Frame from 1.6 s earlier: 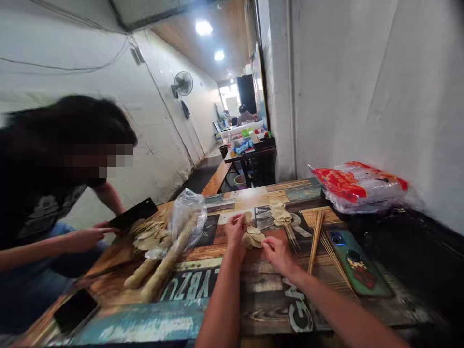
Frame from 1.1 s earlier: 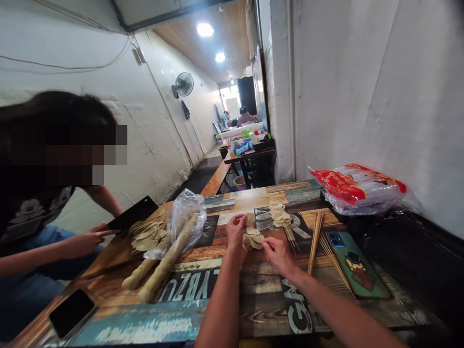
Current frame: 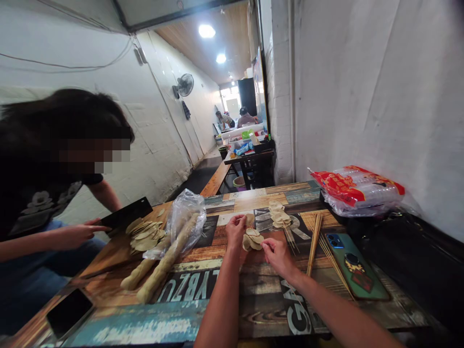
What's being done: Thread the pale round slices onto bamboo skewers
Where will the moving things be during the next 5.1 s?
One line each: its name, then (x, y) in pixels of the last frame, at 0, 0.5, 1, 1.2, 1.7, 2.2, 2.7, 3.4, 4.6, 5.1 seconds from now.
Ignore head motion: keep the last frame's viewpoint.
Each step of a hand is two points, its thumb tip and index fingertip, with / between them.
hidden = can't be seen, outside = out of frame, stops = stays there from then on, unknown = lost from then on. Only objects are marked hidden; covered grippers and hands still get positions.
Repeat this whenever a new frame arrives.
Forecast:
pale round slice: (248, 220) (246, 221) (249, 221) (249, 221) (253, 220) (252, 220) (252, 219) (253, 218) (257, 217) (260, 218)
left hand: (247, 215)/(244, 217) (246, 214)/(243, 217) (248, 215)/(245, 217) (249, 215)/(246, 217) (253, 216)/(251, 216) (251, 215)/(249, 216) (250, 215)/(247, 216) (252, 215)/(248, 217) (254, 216)/(251, 217) (257, 216)/(253, 217)

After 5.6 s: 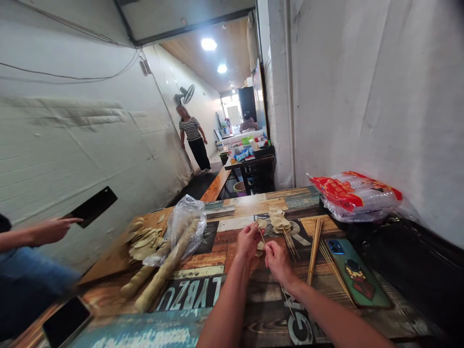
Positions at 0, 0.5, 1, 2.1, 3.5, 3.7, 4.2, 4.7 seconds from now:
bamboo skewer with pale slices: (263, 240) (269, 236) (262, 240) (262, 240) (268, 230) (267, 232) (261, 236) (253, 245)
pale round slice: (262, 224) (265, 226) (259, 225) (259, 225) (265, 227) (264, 228) (258, 234) hidden
pale round slice: hidden hidden hidden hidden hidden hidden (247, 231) (231, 223)
left hand: (259, 223)/(257, 224) (267, 227)/(265, 228) (254, 221)/(253, 222) (257, 222)/(255, 224) (255, 237)/(249, 237) unknown
right hand: (266, 245)/(262, 253) (269, 238)/(267, 246) (264, 243)/(262, 250) (264, 247)/(262, 258) (273, 237)/(267, 244) (272, 238)/(267, 245) (267, 244)/(262, 252) (262, 254)/(259, 264)

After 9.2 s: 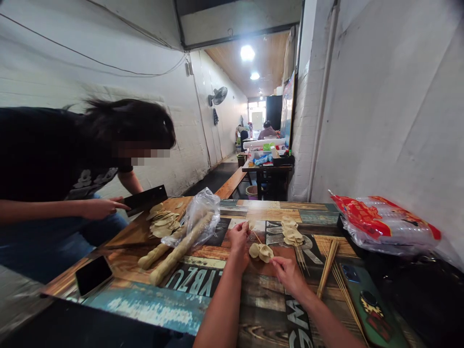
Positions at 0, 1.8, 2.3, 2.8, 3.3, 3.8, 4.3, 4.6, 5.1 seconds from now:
bamboo skewer with pale slices: (265, 250) (275, 243) (283, 235) (282, 236) (281, 236) (274, 240) (262, 249) stops
pale round slice: hidden hidden hidden (271, 252) (265, 243) (259, 234) (240, 227) stops
right hand: (271, 260)/(266, 266) (279, 250)/(273, 255) (286, 242)/(280, 248) (285, 242)/(280, 250) (285, 242)/(279, 249) (280, 248)/(274, 253) (272, 261)/(269, 272) stops

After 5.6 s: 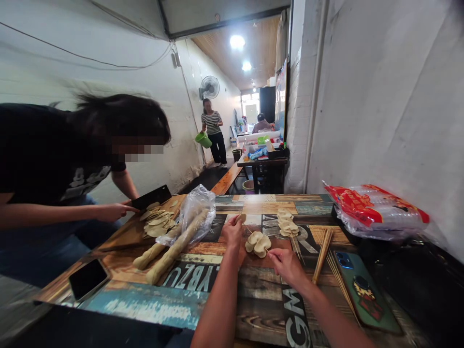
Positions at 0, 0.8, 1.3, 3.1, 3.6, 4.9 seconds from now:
bamboo skewer with pale slices: (260, 242) (260, 242) (261, 244) (260, 242) (266, 238) (274, 228)
pale round slice: (241, 218) (242, 220) (242, 222) hidden (258, 229) hidden
right hand: (269, 253)/(265, 262) (269, 252)/(266, 262) (269, 252)/(265, 262) (267, 254)/(264, 262) (270, 249)/(265, 255) (277, 237)/(271, 241)

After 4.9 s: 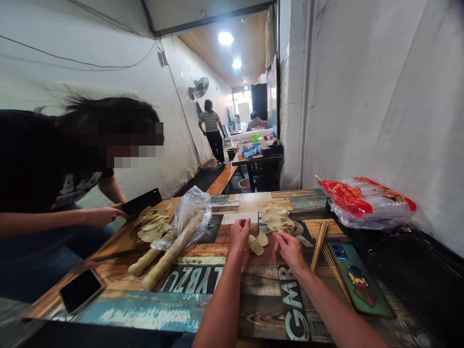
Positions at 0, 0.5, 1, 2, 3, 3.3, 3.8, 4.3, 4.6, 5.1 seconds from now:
bamboo skewer with pale slices: (272, 224) (276, 225) (277, 224) (256, 239) (255, 240) (256, 239) (258, 237) stops
pale round slice: hidden hidden hidden (238, 218) (237, 220) (237, 221) (240, 221) (247, 225) stops
left hand: (252, 219)/(249, 223) (269, 240)/(262, 235) unknown
right hand: (274, 233)/(269, 238) (279, 230)/(273, 235) (279, 229)/(273, 235) (266, 251)/(263, 258) (267, 250)/(267, 262) (267, 250)/(266, 260) (268, 248)/(266, 260) (269, 247)/(264, 253) stops

